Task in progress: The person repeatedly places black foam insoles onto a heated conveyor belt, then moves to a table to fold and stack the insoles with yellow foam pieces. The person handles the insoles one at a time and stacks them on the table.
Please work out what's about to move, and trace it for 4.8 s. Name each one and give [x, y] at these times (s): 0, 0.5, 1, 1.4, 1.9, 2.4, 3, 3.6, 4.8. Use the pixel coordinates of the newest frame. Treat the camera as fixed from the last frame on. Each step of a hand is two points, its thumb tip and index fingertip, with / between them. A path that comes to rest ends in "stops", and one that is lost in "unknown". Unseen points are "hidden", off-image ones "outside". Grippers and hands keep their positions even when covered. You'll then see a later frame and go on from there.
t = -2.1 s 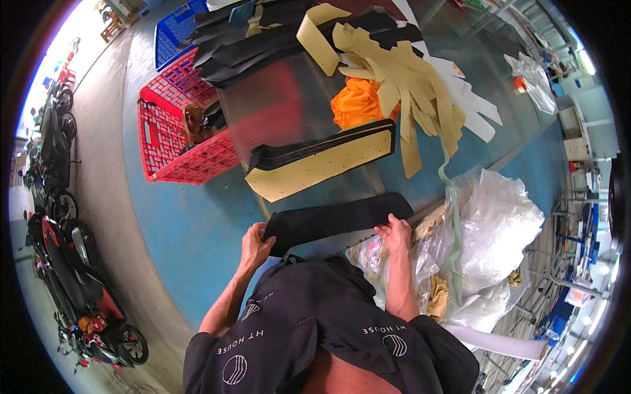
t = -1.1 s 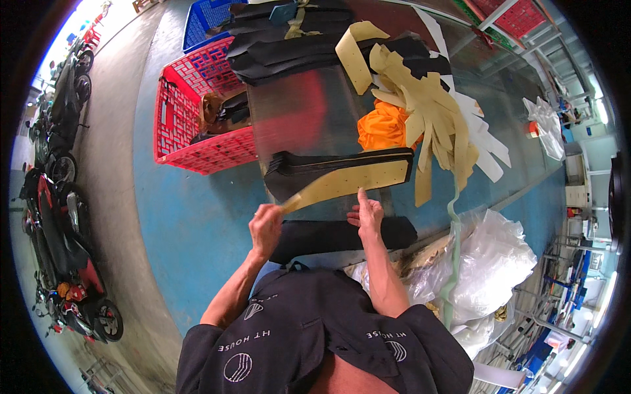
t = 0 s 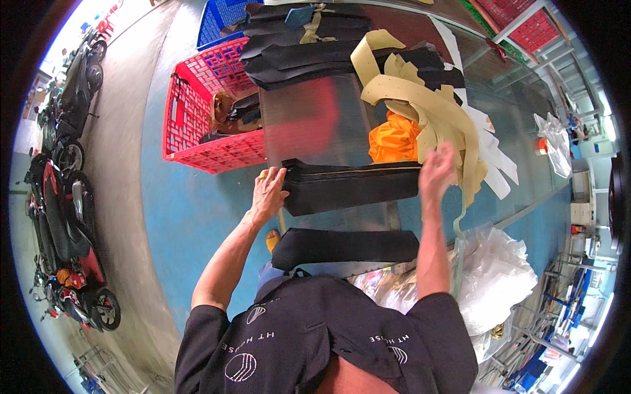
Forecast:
black fabric strip bundle: [351, 189] [351, 189] [351, 189] [354, 187] [361, 206] [367, 235] [354, 250] [338, 251] [338, 251]
left hand: [284, 194]/[283, 169] [286, 194]/[285, 174] [287, 194]/[288, 180] [289, 193]/[291, 180] [304, 236]/[310, 226] [289, 252]/[295, 248] [273, 265]/[285, 260] [275, 269]/[286, 252] [291, 257]/[283, 240]
right hand: [431, 150]/[441, 146] [325, 217]/[325, 191] [325, 218]/[326, 192] [325, 217]/[327, 191] [412, 173]/[396, 181] [412, 216]/[415, 212] [395, 244]/[397, 238] [335, 257]/[339, 239] [321, 249]/[316, 235]

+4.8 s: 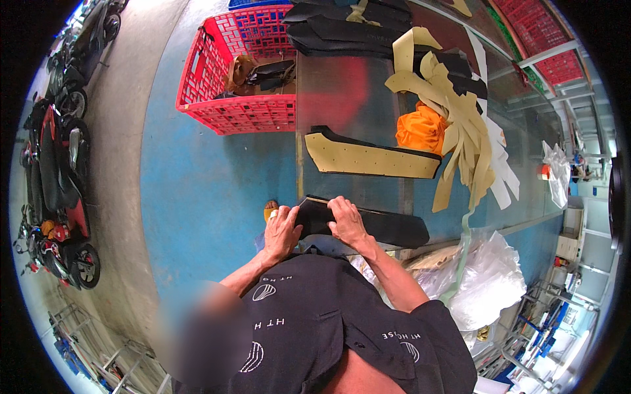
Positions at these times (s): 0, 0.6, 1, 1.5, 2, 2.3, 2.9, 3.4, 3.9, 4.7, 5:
black fabric strip bundle: [365, 222] [365, 222] [365, 220] [350, 225] [346, 225] [345, 226] [346, 225] [357, 220] [363, 221] stops
tan paper pattern strip: hidden hidden [314, 203] [314, 207] [311, 211] [314, 210] [312, 207] [352, 178] [486, 134] [458, 132] [458, 132]
left hand: [300, 227]/[295, 208] [300, 228]/[297, 208] [300, 228]/[297, 208] [302, 230]/[301, 221] [304, 235]/[304, 223] [305, 237]/[306, 224] [304, 237]/[305, 223] [302, 230]/[299, 215] [300, 224]/[295, 207] [316, 160]/[322, 125] [317, 153]/[320, 127]
right hand: [332, 223]/[329, 208] [332, 222]/[327, 203] [331, 217]/[329, 205] [321, 206]/[324, 197] [324, 204]/[322, 199] [328, 206]/[328, 203] [326, 197]/[323, 195] [363, 158]/[362, 158] [530, 111]/[531, 111] [388, 169]/[384, 147] [386, 167]/[385, 148]

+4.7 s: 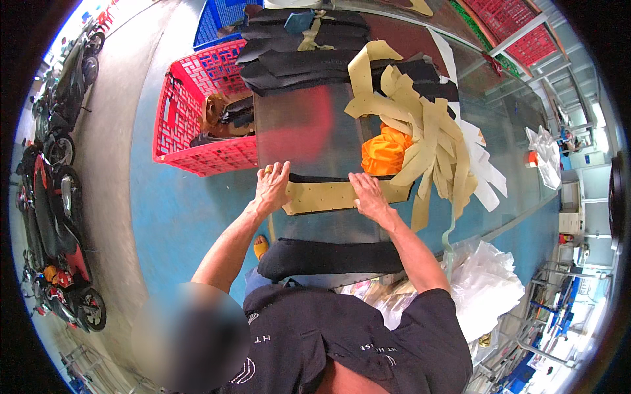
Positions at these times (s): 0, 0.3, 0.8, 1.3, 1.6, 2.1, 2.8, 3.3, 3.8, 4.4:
tan paper pattern strip: [341, 195] [341, 190] [340, 187] [340, 189] [341, 183] [343, 189] [350, 172] [425, 136] [410, 170] [410, 170]
black fabric strip bundle: [337, 179] [337, 179] [337, 204] [338, 205] [337, 202] [332, 201] [335, 195] [343, 195] [343, 205] [341, 217]
left hand: [286, 199]/[287, 164] [286, 193]/[284, 166] [280, 182]/[279, 165] [282, 183]/[279, 173] [283, 184]/[281, 177] [284, 181]/[283, 166] [284, 186]/[278, 180] [282, 190]/[279, 175] [281, 225]/[288, 216] [272, 233]/[280, 217]
right hand: [359, 197]/[352, 176] [357, 195]/[353, 177] [365, 180]/[365, 181] [357, 182]/[357, 179] [359, 177]/[357, 176] [356, 182]/[352, 182] [374, 173]/[369, 171] [463, 120]/[471, 113] [370, 202]/[368, 190] [380, 210]/[375, 208]

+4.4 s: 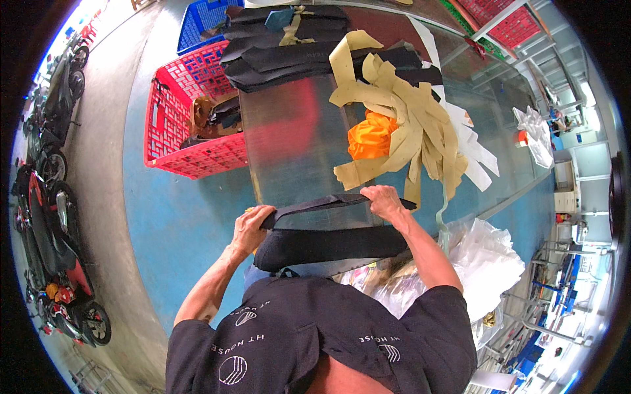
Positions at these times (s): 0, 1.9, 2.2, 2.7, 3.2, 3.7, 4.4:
black fabric strip stack: [331, 245] [331, 245] [332, 243] [330, 243] [331, 244] [321, 238] [323, 297]
black fabric strip bundle: [333, 202] [332, 242] [332, 240] [330, 240] [331, 241] [321, 235] [324, 290]
left hand: [266, 225]/[273, 207] [251, 260]/[264, 242] [262, 247]/[254, 233] [275, 254]/[268, 244] [286, 259]/[282, 248] [270, 233]/[272, 219] [271, 271]/[363, 278]
right hand: [372, 195]/[367, 193] [385, 256]/[384, 230] [388, 239]/[407, 227] [379, 242]/[402, 229] [331, 254]/[329, 209] [312, 248]/[304, 226] [319, 289]/[346, 261]

